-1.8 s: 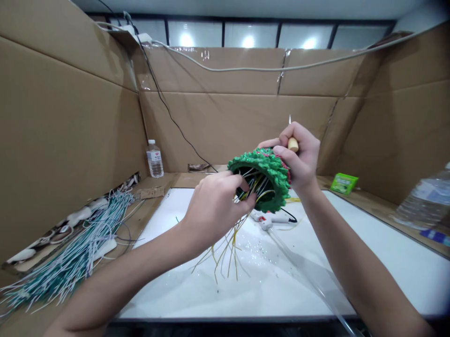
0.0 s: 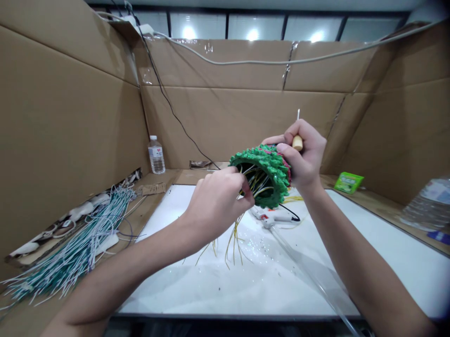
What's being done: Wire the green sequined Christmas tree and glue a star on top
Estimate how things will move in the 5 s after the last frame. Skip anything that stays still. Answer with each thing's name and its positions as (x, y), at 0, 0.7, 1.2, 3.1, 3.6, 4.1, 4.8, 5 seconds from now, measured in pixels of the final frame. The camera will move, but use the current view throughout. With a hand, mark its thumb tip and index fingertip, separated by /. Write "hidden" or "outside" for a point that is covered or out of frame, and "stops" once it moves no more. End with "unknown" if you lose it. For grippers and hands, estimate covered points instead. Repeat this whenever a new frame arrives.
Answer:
green sequined Christmas tree with star and wires: (263, 172) (267, 171) (279, 174) (243, 170) (198, 175) (203, 174) (211, 183) (211, 186)
wooden-handled awl: (297, 139) (305, 138) (312, 134) hidden (231, 203) (227, 211) hidden hidden
left hand: (245, 193)/(245, 198) (252, 192)/(250, 192) (251, 194)/(259, 196) (236, 202)/(236, 145) (200, 199)/(189, 155) (210, 199)/(191, 157) (216, 209)/(202, 168) (214, 212)/(202, 171)
right hand: (275, 146)/(288, 149) (281, 145)/(296, 147) (294, 146)/(307, 144) (237, 158)/(238, 166) (233, 208)/(233, 210) (227, 216)/(223, 214) (223, 216)/(224, 219) (227, 214)/(225, 220)

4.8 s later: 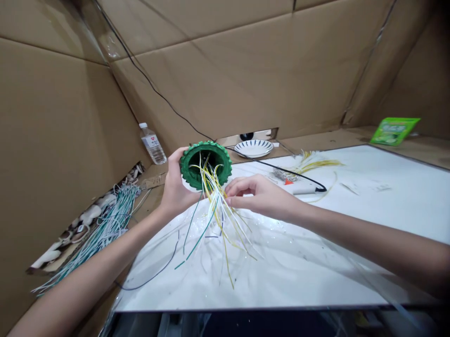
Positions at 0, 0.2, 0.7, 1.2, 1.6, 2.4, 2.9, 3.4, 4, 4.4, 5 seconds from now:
green sequined Christmas tree with star and wires: (205, 166) (207, 170) (209, 184) (214, 193) (217, 197) (220, 198) (220, 201) stops
left hand: (218, 195)/(190, 149) (217, 200)/(191, 154) (218, 211)/(195, 170) (221, 218)/(203, 180) (222, 220)/(207, 182) (221, 220)/(213, 185) (208, 219)/(224, 185) (216, 219)/(227, 187) (219, 220)/(226, 187) stops
right hand: (225, 204)/(227, 207) (230, 202)/(230, 207) (234, 207)/(234, 212) (242, 211)/(234, 216) (237, 203)/(237, 221) (243, 184)/(244, 215) (237, 201)/(243, 220) (234, 238)/(244, 223) (247, 218)/(224, 207) (248, 220)/(224, 227) (247, 225)/(230, 230)

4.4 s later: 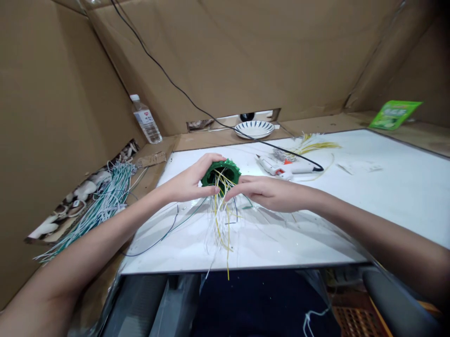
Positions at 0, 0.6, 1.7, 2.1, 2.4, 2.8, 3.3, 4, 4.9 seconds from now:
left hand: (222, 192)/(228, 161) (222, 191)/(227, 161) (222, 191)/(227, 161) (221, 191)/(226, 162) (218, 187)/(226, 162) (218, 181)/(226, 162) (209, 163)/(226, 161) (210, 161)/(226, 160) (216, 162)/(225, 156)
right hand: (249, 193)/(225, 200) (248, 198)/(231, 203) (246, 201)/(228, 199) (244, 197)/(235, 200) (246, 199)/(231, 205) (247, 200)/(234, 205) (247, 199)/(237, 202) (220, 185)/(216, 187) (245, 172)/(241, 167)

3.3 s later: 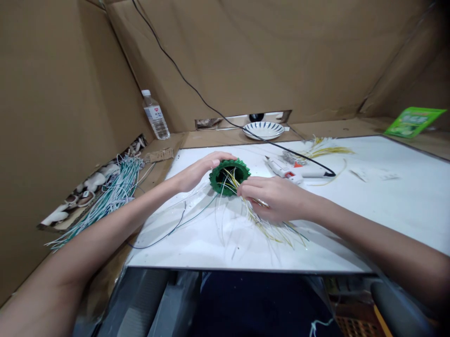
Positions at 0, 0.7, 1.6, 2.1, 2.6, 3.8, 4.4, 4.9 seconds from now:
green sequined Christmas tree with star and wires: (230, 176) (227, 175) (231, 175) (227, 175) (223, 121) (207, 83) (206, 97) (197, 114)
left hand: (222, 162)/(238, 161) (223, 159)/(237, 159) (229, 161)/(236, 155) (220, 157)/(220, 165) (205, 105)/(206, 94) (209, 126)/(209, 130) (202, 128)/(203, 131) (182, 136)/(182, 130)
right hand: (257, 201)/(246, 203) (232, 184)/(227, 186) (257, 173)/(251, 167) (219, 154)/(224, 170) (210, 78)/(210, 117) (197, 46)/(185, 69) (196, 63)/(199, 76) (188, 106)/(193, 97)

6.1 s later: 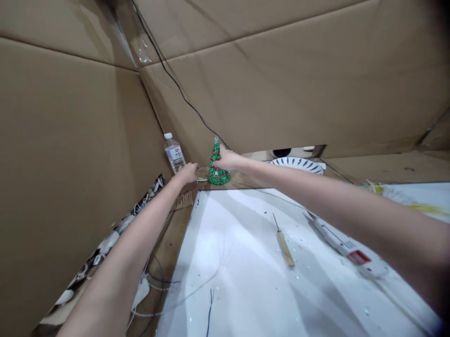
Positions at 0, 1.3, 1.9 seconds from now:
left hand: (200, 176)/(199, 170) (203, 233)/(202, 217) (217, 336)/(218, 299)
right hand: (215, 166)/(214, 155) outside outside

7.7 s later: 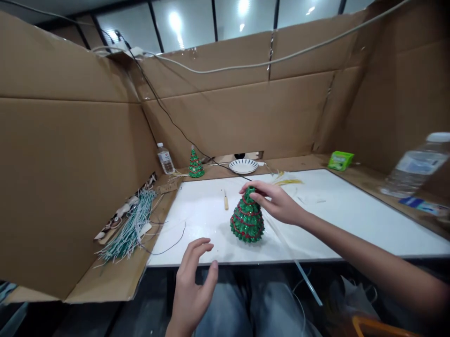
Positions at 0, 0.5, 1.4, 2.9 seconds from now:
green sequined Christmas tree without star: (247, 218) (240, 215) (238, 212) (238, 212)
left hand: (211, 261)/(214, 250) (215, 234)/(217, 224) (229, 213)/(223, 197) (135, 199)/(132, 199)
right hand: (252, 194)/(243, 192) (239, 190)/(232, 190) (286, 202)/(283, 199) (269, 200)/(266, 194)

